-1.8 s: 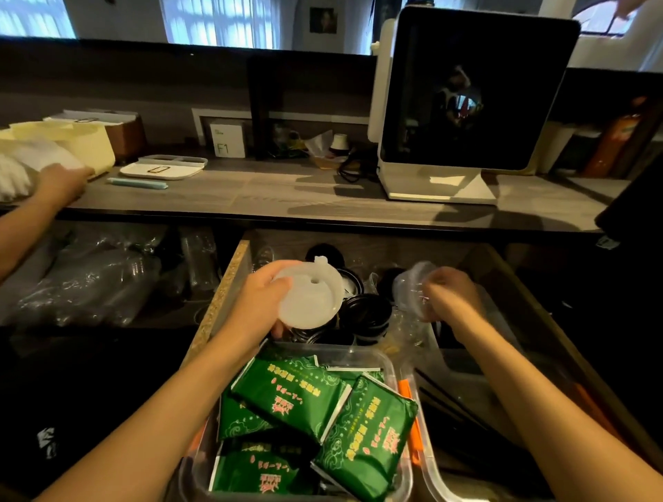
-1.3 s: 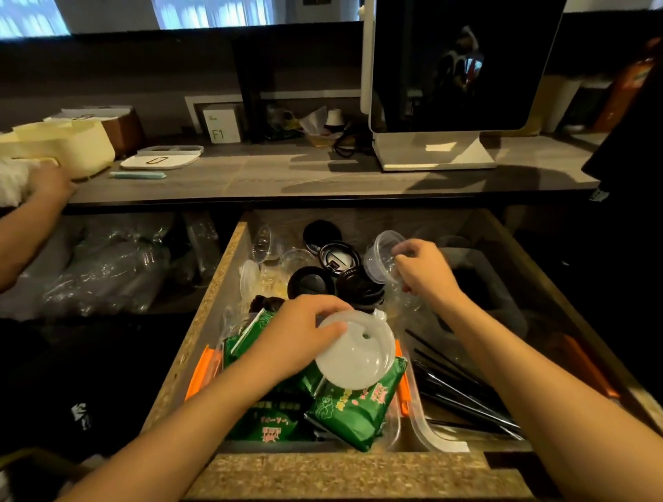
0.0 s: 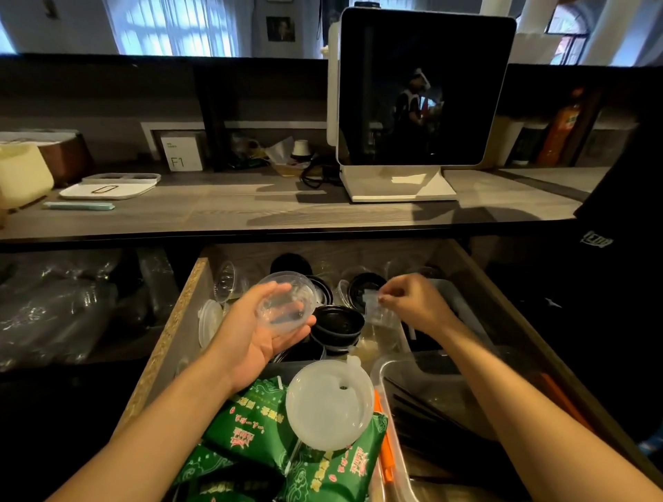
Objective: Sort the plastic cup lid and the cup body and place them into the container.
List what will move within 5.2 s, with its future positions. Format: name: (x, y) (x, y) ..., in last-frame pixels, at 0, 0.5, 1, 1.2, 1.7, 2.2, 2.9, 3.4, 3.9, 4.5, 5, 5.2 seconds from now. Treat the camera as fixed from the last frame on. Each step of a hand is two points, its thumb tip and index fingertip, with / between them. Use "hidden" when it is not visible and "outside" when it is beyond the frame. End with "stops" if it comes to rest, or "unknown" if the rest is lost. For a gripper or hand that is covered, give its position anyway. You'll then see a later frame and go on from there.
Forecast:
clear plastic cup: (286, 302) (290, 305) (302, 306) (293, 306) (291, 304) (291, 304) (298, 316) (296, 316) (323, 307) (311, 312) (244, 288) (250, 290)
clear plastic cup: (380, 307) (305, 278) (304, 304) (296, 306) (295, 305) (294, 305) hidden hidden hidden hidden hidden hidden
clear plastic cup: hidden hidden hidden hidden hidden (371, 336) (314, 282) (302, 303) (324, 302) (310, 309) (245, 284) (252, 287)
left hand: (280, 285)/(296, 288) (260, 274)/(302, 285) (293, 292)/(307, 292) (282, 288)/(297, 290) (280, 286)/(296, 284) (278, 285)/(292, 282) (280, 280)/(311, 289) (298, 289)/(312, 296) (308, 292)/(322, 273) (296, 275)/(316, 274) (221, 259)/(233, 266) (229, 261)/(237, 271)
right hand: (379, 296)/(376, 297) (315, 302)/(315, 289) (351, 275)/(342, 267) (383, 307)/(381, 298) (359, 344)/(365, 336) (365, 326)/(369, 334) (318, 301)/(314, 289) (305, 331)/(299, 324) (347, 263)/(311, 282) (329, 265)/(297, 286) (339, 271)/(350, 261) (333, 292)/(347, 299)

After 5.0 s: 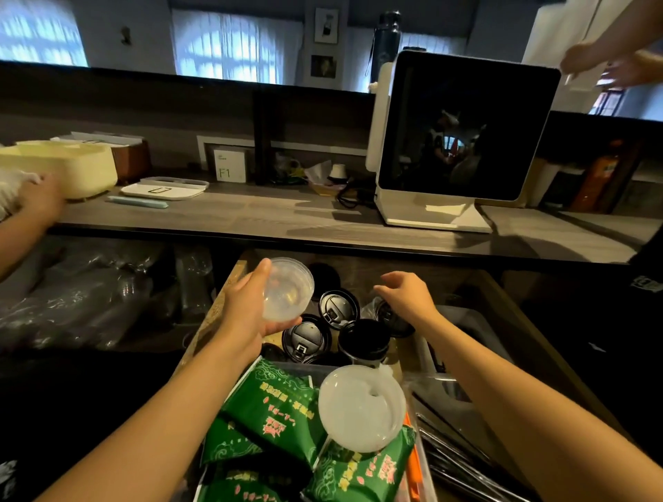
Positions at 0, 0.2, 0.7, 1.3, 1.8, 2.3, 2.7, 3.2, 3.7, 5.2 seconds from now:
clear plastic cup: (285, 290) (291, 293) (309, 290) (323, 311) (330, 315) (349, 301) (352, 301) (300, 288) (222, 283) (227, 293)
clear plastic cup: (287, 287) (293, 290) (311, 285) hidden hidden hidden hidden hidden hidden hidden
clear plastic cup: (374, 309) (374, 302) (372, 279) (333, 295) (337, 303) (350, 297) (353, 297) (302, 283) (224, 280) hidden
left hand: (269, 260)/(277, 268) (275, 262)/(281, 273) (286, 264)/(305, 276) (303, 272)/(332, 284) (327, 286)/(345, 295) (344, 292)/(350, 272) (342, 286)/(353, 266) (282, 247)/(299, 256) (198, 261)/(209, 261) (196, 268)/(216, 266)
right hand: (372, 287)/(382, 280) (363, 307)/(376, 317) (382, 270)/(378, 270) (340, 306)/(335, 298) (339, 315)/(326, 319) (363, 266)/(333, 285) (377, 269)/(346, 275) (335, 249)/(297, 269) (298, 292)/(307, 277) (274, 244)/(267, 248)

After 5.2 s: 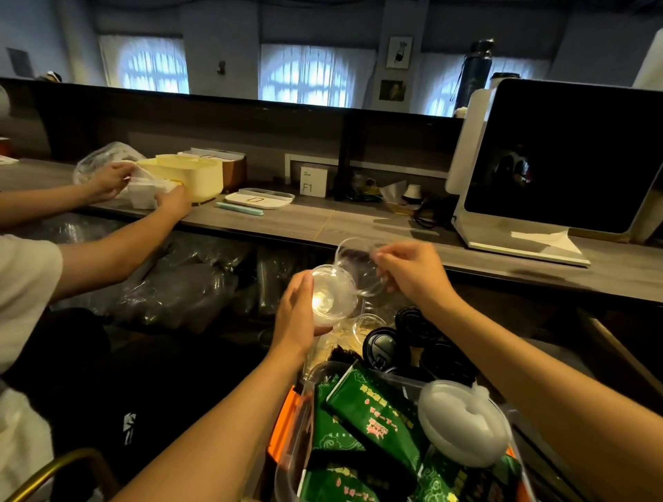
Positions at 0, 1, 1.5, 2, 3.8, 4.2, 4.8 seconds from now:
clear plastic cup: (330, 295) (322, 294) (292, 281) (308, 280) (323, 292) (317, 289) (307, 282)
clear plastic cup: (360, 266) (323, 290) (293, 278) (310, 277) hidden hidden hidden
clear plastic cup: hidden hidden hidden (348, 318) (324, 287) (318, 284) (309, 279)
left hand: (307, 270)/(323, 269) (311, 275)/(317, 272) (280, 274)/(263, 266) (294, 271)/(285, 263) unknown
right hand: (376, 255)/(370, 258) (338, 261)/(319, 278) (334, 353)/(320, 342) (356, 301)/(352, 298) (329, 245)/(332, 282) (354, 253)/(331, 281) (324, 355)/(326, 339)

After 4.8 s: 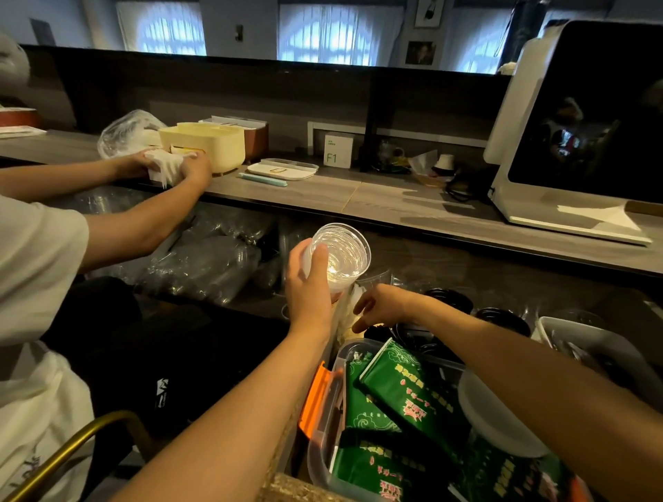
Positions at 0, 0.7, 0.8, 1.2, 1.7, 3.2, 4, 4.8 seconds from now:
clear plastic cup: (339, 256) (379, 269) (390, 276) (418, 282) (455, 287) outside outside hidden
clear plastic cup: hidden (443, 245) (449, 246) (430, 265) (445, 280) hidden hidden hidden
left hand: (340, 260)/(332, 252) (364, 250)/(364, 239) (378, 256)/(376, 242) (402, 246)/(409, 251) (444, 267)/(429, 254) outside outside (404, 238)/(417, 251)
right hand: (352, 331)/(354, 315) (460, 235)/(446, 242) (467, 239)/(449, 243) (457, 250)/(440, 249) (479, 247)/(435, 258) outside outside (423, 268)/(422, 265)

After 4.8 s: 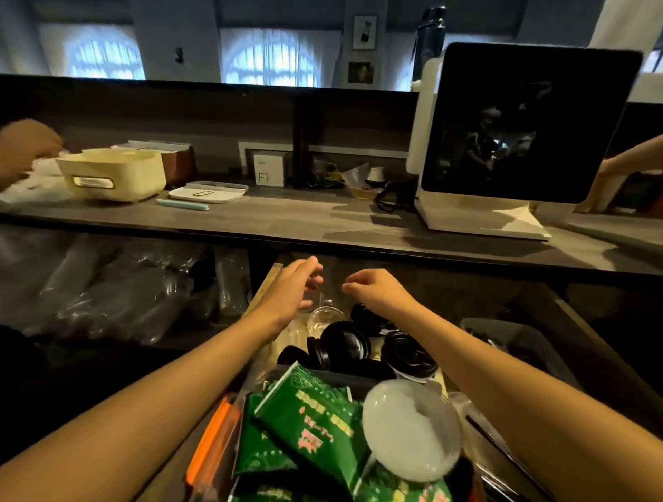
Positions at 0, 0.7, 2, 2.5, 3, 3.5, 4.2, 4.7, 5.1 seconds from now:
clear plastic cup: hidden (306, 308) (295, 266) (311, 273) (327, 287) (311, 272) (290, 259) (291, 259) (310, 270)
clear plastic cup: hidden hidden (329, 324) (358, 255) (334, 281) (313, 269) (291, 256) (293, 255) hidden
clear plastic cup: hidden hidden hidden hidden hidden hidden hidden (342, 274) (334, 262)
left hand: (313, 257)/(328, 269) (287, 251)/(289, 254) (297, 258)/(280, 237) (324, 289)/(298, 246) (338, 307)/(333, 254) (329, 278)/(312, 248) (311, 264)/(282, 232) (310, 264)/(279, 233) (328, 290)/(306, 237)
right hand: (340, 286)/(342, 281) (317, 300)/(317, 297) (341, 325)/(350, 330) (376, 248)/(367, 254) (340, 267)/(335, 265) (345, 268)/(335, 278) (315, 305)/(323, 311) (361, 260)/(353, 263) (348, 253)/(343, 251)

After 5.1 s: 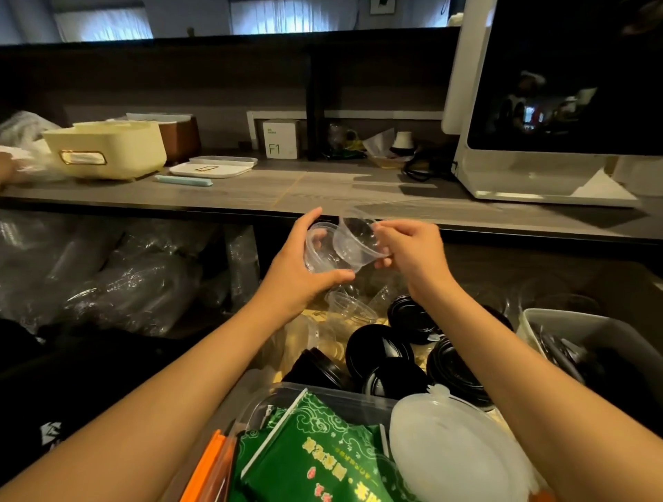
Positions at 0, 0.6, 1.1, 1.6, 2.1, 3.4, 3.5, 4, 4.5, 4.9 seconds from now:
clear plastic cup: (327, 250) (339, 256) (307, 239) (326, 255) (333, 262) (328, 258) (331, 257) (288, 230) (292, 233) (304, 239)
clear plastic cup: (358, 240) (342, 252) (309, 235) hidden hidden hidden hidden hidden hidden hidden
clear plastic cup: (350, 309) (350, 309) (338, 307) (358, 229) (340, 246) (327, 251) (329, 252) (285, 227) (288, 229) (302, 234)
translucent lid with clear cup: hidden hidden hidden hidden hidden (295, 338) (295, 338) (295, 338) (310, 309) (385, 220)
left hand: (351, 276)/(321, 210) (363, 273)/(337, 222) (338, 254)/(298, 210) (345, 267)/(314, 220) (359, 274)/(330, 207) (321, 240)/(331, 219) (324, 229)/(335, 219) (263, 208)/(258, 191) (270, 211)/(273, 197) (277, 210)/(289, 201)
right hand: (376, 228)/(369, 226) (362, 227)/(345, 236) (348, 300)/(349, 305) (371, 220)/(364, 217) (353, 228)/(337, 249) (350, 231)/(321, 250) (351, 229)/(327, 251) (307, 296)/(312, 299) (334, 288)/(327, 295) (407, 223)/(398, 223)

